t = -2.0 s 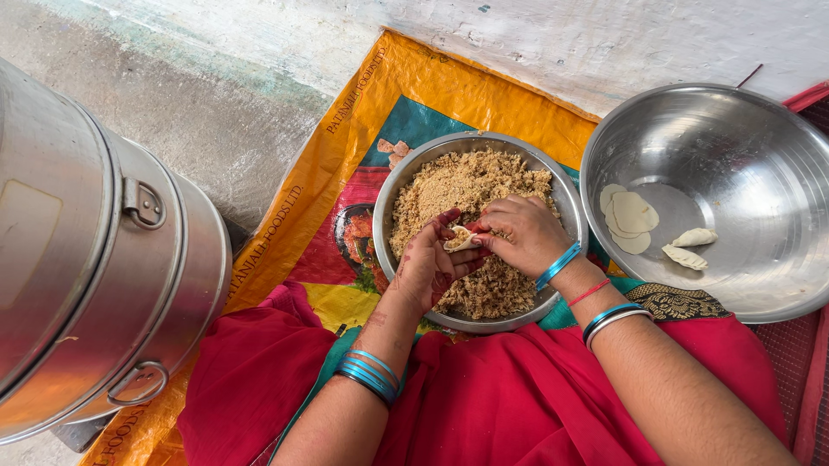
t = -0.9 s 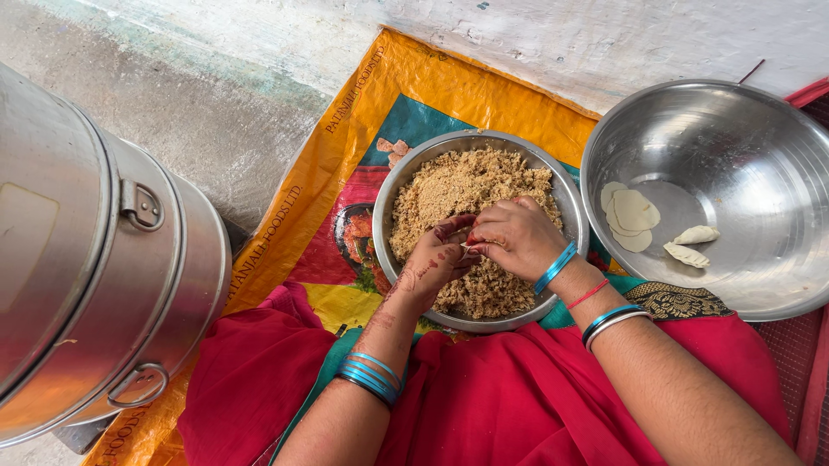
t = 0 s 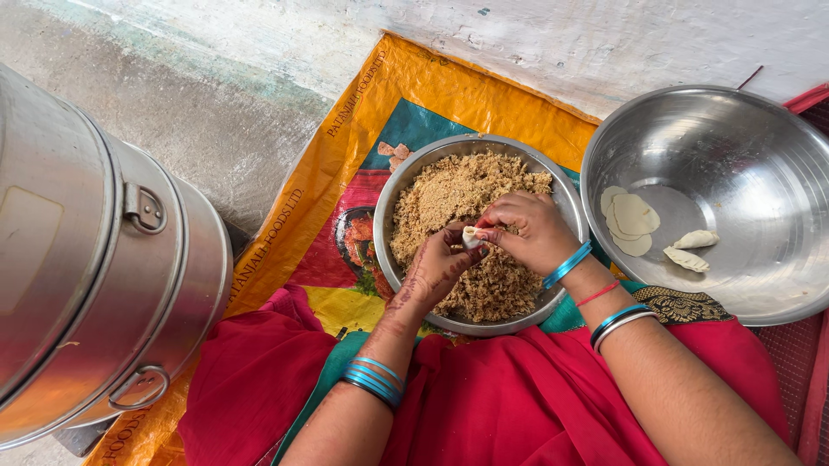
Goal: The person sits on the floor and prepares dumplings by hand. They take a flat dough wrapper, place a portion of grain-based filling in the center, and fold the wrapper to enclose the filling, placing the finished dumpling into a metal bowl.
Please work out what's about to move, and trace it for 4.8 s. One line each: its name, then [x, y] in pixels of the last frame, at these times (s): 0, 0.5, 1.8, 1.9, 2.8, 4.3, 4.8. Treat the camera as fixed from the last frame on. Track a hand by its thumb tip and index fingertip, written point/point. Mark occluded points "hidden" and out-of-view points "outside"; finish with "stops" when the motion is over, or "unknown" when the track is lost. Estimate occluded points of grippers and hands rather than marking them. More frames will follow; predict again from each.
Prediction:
pleated white dumpling: [473, 237] [467, 237] hidden hidden [703, 222] stops
round dough wrapper: [636, 214] [636, 214] [636, 214] [635, 214] [483, 214] [460, 244] [457, 236]
left hand: [489, 248]/[486, 233] [473, 253]/[471, 213] [474, 237]/[460, 220] [474, 240]/[460, 222] [431, 215]/[465, 220] [449, 242]/[460, 227] [455, 232]/[454, 216]
right hand: [479, 239]/[482, 231] [472, 243]/[475, 230] [661, 197]/[663, 191] [627, 212]/[640, 194] [522, 227]/[513, 219] [475, 242]/[475, 232] [490, 239]/[485, 227]

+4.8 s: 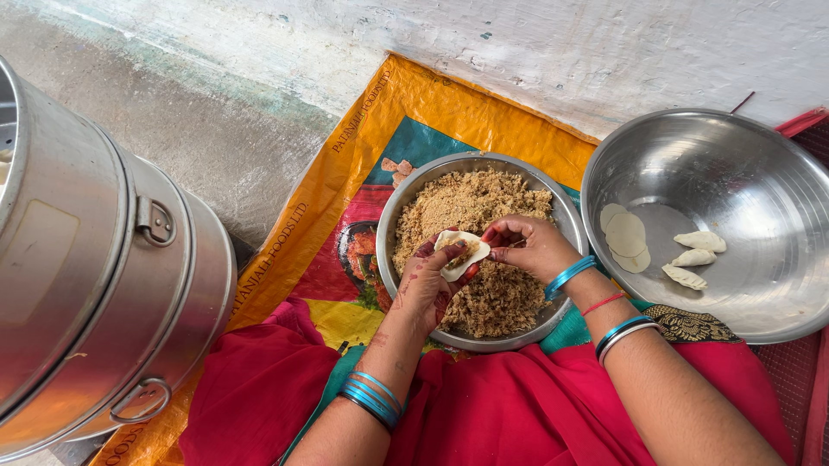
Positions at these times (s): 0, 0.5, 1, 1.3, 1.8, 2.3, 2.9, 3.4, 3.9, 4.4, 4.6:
round dough wrapper: [460, 252] [459, 262] [454, 256] [455, 251] [460, 262] [466, 270] [463, 264] [461, 265] [468, 263] [470, 249] [472, 250]
left hand: [456, 247]/[455, 232] [468, 262]/[464, 241] [448, 248]/[454, 232] [453, 255]/[452, 229] [454, 255]/[466, 234] [463, 264]/[472, 237] [453, 255]/[467, 240] [451, 260]/[467, 244] [467, 265]/[472, 237] [478, 262]/[472, 238] [473, 262]/[477, 228]
right hand: [490, 255]/[486, 243] [481, 257]/[475, 245] [481, 256]/[473, 243] [476, 256]/[477, 248] [480, 261]/[482, 251] [483, 273]/[484, 255] [479, 271]/[478, 256] [475, 271]/[473, 256] [477, 268]/[481, 256] [474, 252]/[481, 245] [477, 253]/[480, 240]

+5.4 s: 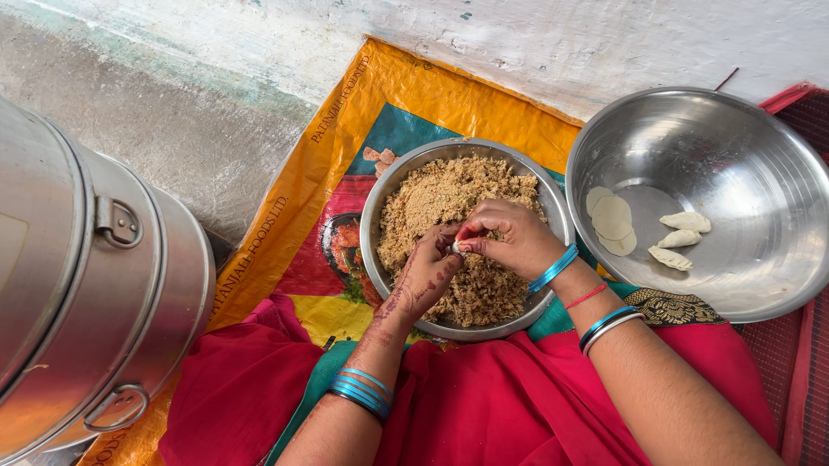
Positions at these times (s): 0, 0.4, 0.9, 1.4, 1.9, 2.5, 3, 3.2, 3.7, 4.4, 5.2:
round dough wrapper: [457, 246] [704, 185] hidden hidden hidden [698, 254] stops
round dough wrapper: [611, 217] [611, 217] [611, 217] [611, 219] [625, 205] [632, 172] [593, 143] [441, 253] [429, 245] [439, 248] [446, 258]
round dough wrapper: [597, 198] [597, 198] [597, 198] [597, 198] [610, 191] [618, 177] [595, 209] stops
left hand: [461, 258]/[464, 227] [455, 252]/[456, 221] [457, 258]/[455, 226] [461, 259]/[457, 230] [463, 253]/[466, 231] [461, 252]/[466, 233] [453, 234]/[473, 232] [405, 219]/[448, 226] [412, 230]/[420, 221] [422, 233]/[434, 226] [439, 241]/[456, 234]
right hand: [465, 244]/[467, 233] [708, 156]/[708, 159] [614, 204]/[627, 193] [609, 219]/[620, 206] [630, 198]/[636, 189] [649, 167]/[652, 164] [607, 141]/[604, 138] [507, 231]/[487, 217] [477, 229]/[482, 190] [485, 251]/[475, 231] [464, 254]/[458, 241]

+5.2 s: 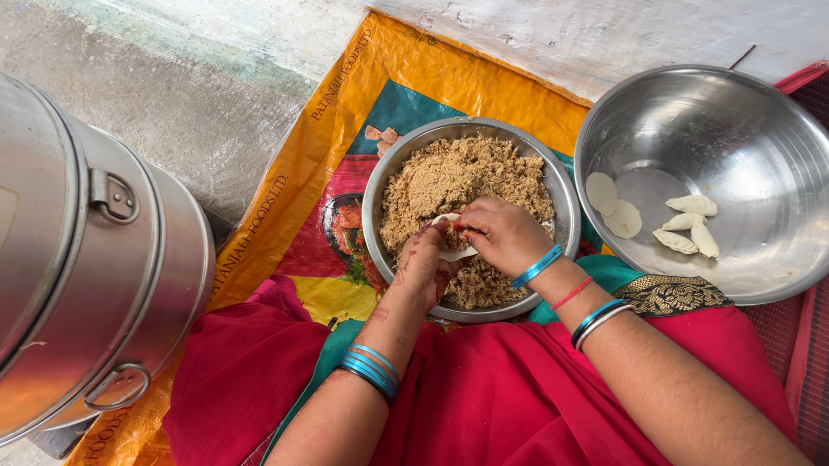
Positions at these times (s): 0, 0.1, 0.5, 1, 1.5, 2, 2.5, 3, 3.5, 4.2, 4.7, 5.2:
round dough wrapper: [452, 238] [452, 238] [454, 231] [448, 229] [444, 226] [449, 205] [453, 211] [454, 219] [446, 214] [453, 224] stops
left hand: [440, 223]/[457, 216] [439, 224]/[456, 216] [449, 223]/[456, 212] [446, 223]/[449, 209] [446, 220]/[446, 204] [451, 202]/[452, 184] [456, 206]/[460, 192] [465, 218]/[462, 195] [446, 212]/[454, 196] [455, 218]/[461, 196] [456, 222]/[461, 194] [438, 200]/[463, 193]
right hand: [467, 237]/[460, 223] [470, 234]/[459, 221] [502, 208]/[501, 198] [488, 246]/[491, 207] [492, 217]/[497, 191] [485, 206]/[482, 194] [485, 209]/[478, 201] [478, 213]/[477, 205] [474, 222]/[471, 211] [476, 226]/[475, 214] [476, 232]/[480, 218] [476, 231]/[473, 213]

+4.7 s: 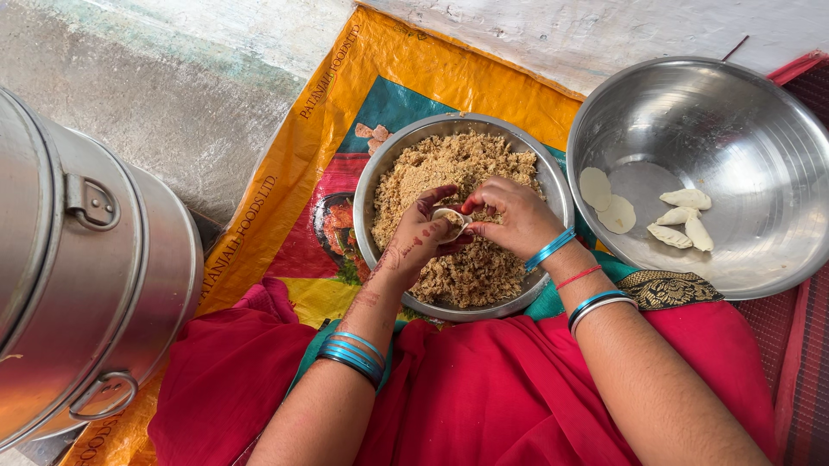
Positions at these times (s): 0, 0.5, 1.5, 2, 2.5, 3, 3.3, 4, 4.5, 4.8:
round dough wrapper: [448, 224] [447, 218] [449, 217] [445, 221] [459, 207] [461, 213] [459, 218] [460, 220] [703, 171] [704, 185]
left hand: [450, 218]/[455, 191] [431, 196]/[456, 189] [425, 189]/[454, 191] [411, 183]/[450, 191] [454, 206]/[454, 194] [476, 229]/[474, 215] [473, 232]/[478, 199] [460, 241]/[462, 213] [463, 230]/[466, 196] [468, 229]/[467, 200]
right hand: [470, 229]/[473, 214] [470, 227]/[466, 209] [462, 226]/[464, 212] [463, 225]/[457, 212] [461, 228]/[463, 216] [468, 220]/[471, 210] [464, 226]/[471, 216] [459, 229]/[460, 218] [711, 141]/[704, 146] [641, 168]/[646, 165]

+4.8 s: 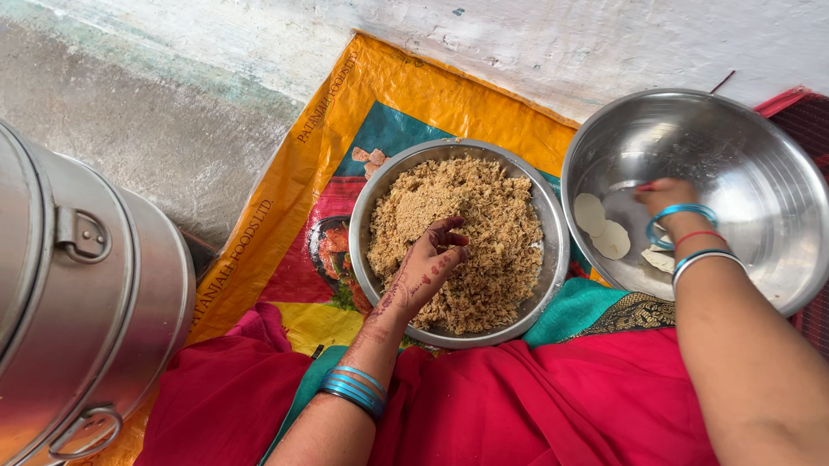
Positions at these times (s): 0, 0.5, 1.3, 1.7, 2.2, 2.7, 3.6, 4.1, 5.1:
round dough wrapper: [696, 209] [700, 238] stops
round dough wrapper: [589, 212] [585, 223] [458, 248] [429, 246] [437, 252] [449, 262] [446, 250] [448, 253] [442, 246]
left hand: [464, 251]/[462, 221] [464, 253]/[462, 223] [421, 213]/[459, 224] [411, 220]/[425, 208] [416, 226]/[435, 223] [430, 232]/[448, 234] [440, 238]/[452, 223] stops
right hand: [634, 191]/[638, 188] [581, 206]/[582, 200] [509, 207]/[498, 204] [465, 281]/[482, 254] [481, 249]/[486, 234] [454, 258]/[448, 240] [489, 218]/[480, 204] [468, 230]/[463, 223] [463, 233]/[462, 225]

